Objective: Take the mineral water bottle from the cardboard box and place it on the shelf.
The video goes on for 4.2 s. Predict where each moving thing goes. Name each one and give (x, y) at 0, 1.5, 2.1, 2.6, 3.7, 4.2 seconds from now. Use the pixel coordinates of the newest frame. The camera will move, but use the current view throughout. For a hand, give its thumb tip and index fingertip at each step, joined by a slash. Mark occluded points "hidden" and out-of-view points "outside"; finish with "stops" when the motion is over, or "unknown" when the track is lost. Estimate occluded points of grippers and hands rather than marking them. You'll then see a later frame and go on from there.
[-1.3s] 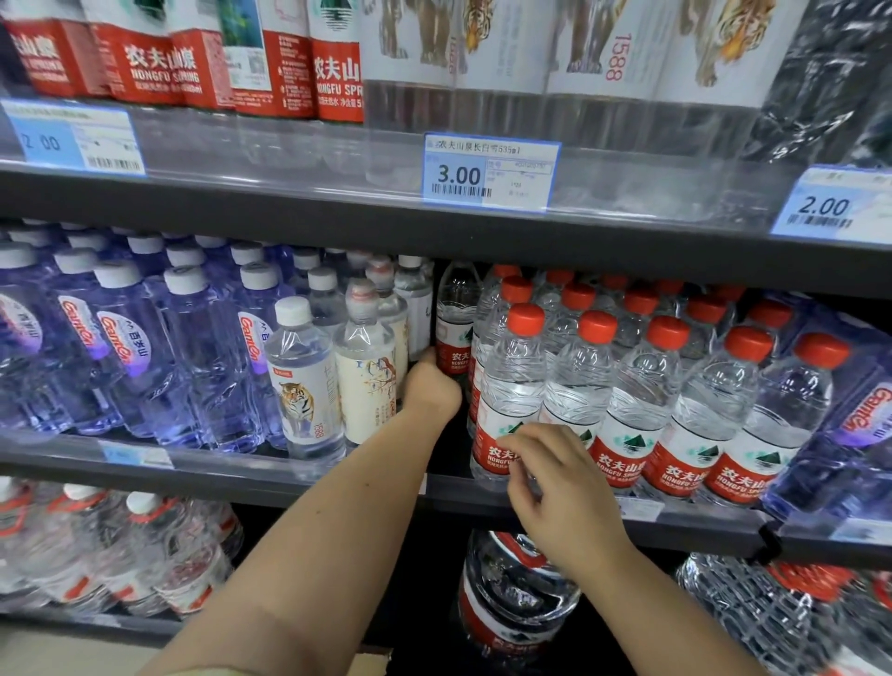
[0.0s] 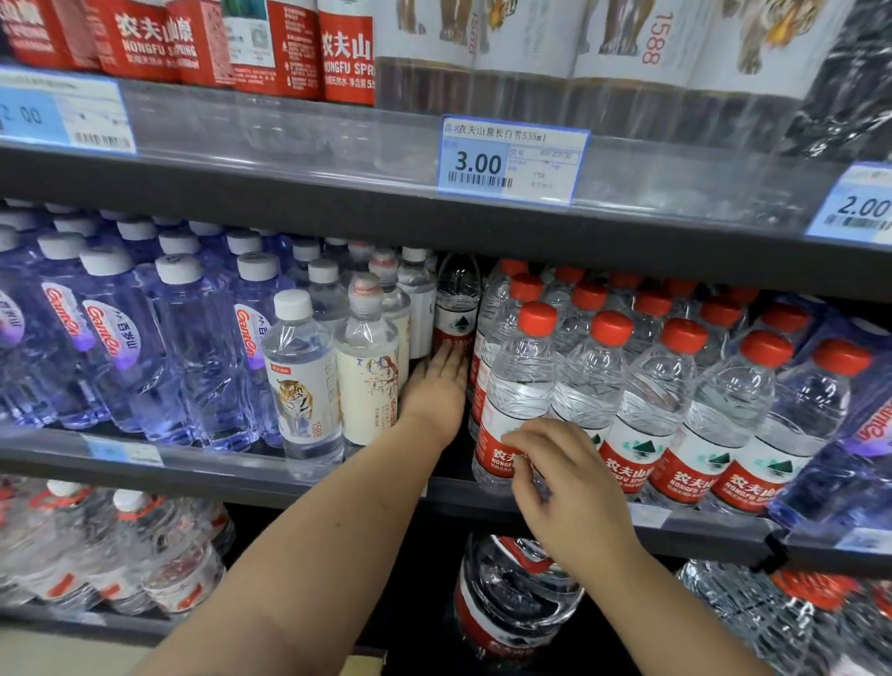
red-capped Nongfu Spring water bottle: (456, 309) (409, 278) stops
left hand: (451, 390)/(464, 348) outside/(150, 673) outside outside outside outside
right hand: (524, 456)/(507, 438) outside outside outside outside outside

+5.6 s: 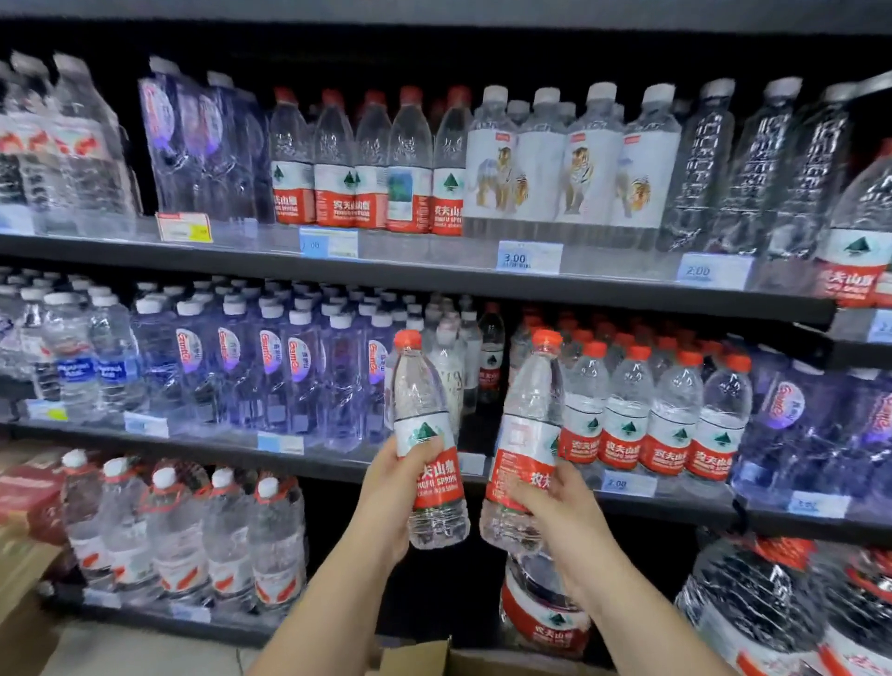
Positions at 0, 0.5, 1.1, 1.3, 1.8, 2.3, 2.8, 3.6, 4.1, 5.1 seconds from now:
red-capped Nongfu Spring water bottle: (527, 440) (482, 367) (482, 384) (481, 385) (475, 384) (478, 365) (484, 350) (515, 317) stops
red-capped Nongfu Spring water bottle: (424, 439) (408, 394) (415, 387) (414, 388) (409, 392) (400, 393) (401, 387) (466, 388) (507, 370) (500, 386)
left hand: (441, 445)/(439, 434) (427, 407)/(420, 392) (432, 398)/(431, 385) (430, 400)/(427, 388) (427, 402)/(425, 389) (421, 404)/(414, 393) (417, 401)/(414, 395) (488, 417)/(473, 393) (522, 403)/(496, 369) (506, 425)/(484, 407)
right hand: (497, 482)/(520, 454) (460, 409)/(494, 380) (460, 423)/(495, 402) (464, 424)/(494, 400) (479, 440)/(470, 427) (482, 424)/(475, 405) (482, 418)/(475, 383) (498, 414)/(482, 386) (573, 443)/(559, 416) (552, 450)/(540, 429)

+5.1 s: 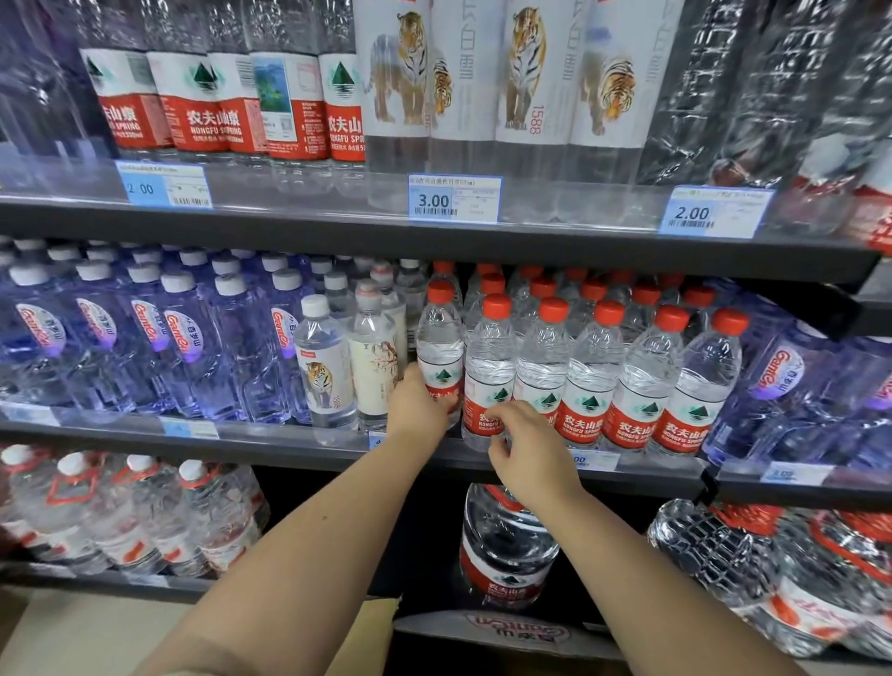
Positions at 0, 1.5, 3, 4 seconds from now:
red-capped Nongfu Spring water bottle: (440, 355) (439, 323) stops
red-capped Nongfu Spring water bottle: hidden hidden outside (371, 469)
left hand: (451, 397)/(427, 375) outside outside (432, 471)/(377, 429)
right hand: (498, 434)/(486, 407) outside outside (510, 508)/(495, 460)

